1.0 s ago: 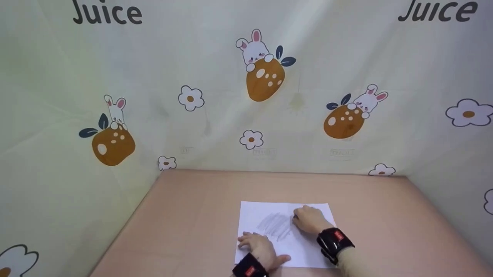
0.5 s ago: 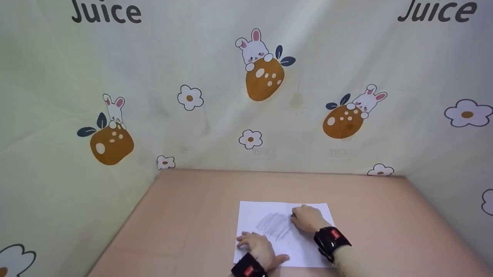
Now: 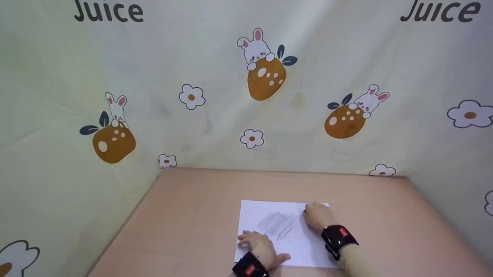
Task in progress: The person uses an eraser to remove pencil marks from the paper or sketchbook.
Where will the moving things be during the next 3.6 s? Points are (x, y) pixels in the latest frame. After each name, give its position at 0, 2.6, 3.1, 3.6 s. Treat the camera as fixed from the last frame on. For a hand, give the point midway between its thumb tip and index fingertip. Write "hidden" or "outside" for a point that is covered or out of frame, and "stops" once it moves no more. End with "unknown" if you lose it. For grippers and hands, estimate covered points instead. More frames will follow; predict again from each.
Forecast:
small dark eraser: (304, 212) hidden hidden (281, 232)

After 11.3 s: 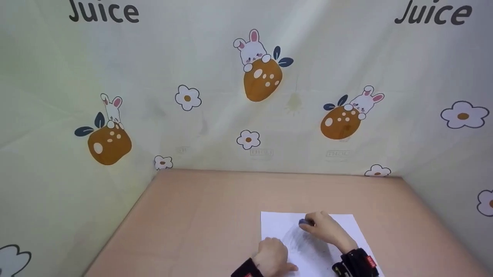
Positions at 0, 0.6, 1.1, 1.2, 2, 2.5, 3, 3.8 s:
small dark eraser: (304, 222) (293, 231) (288, 242) (286, 241) (284, 241) (282, 236) (280, 238) (283, 228)
left hand: (281, 260) (278, 248) stops
right hand: (300, 230) (288, 237) (284, 243) (283, 243) (279, 243) (280, 242) (279, 241) (283, 234)

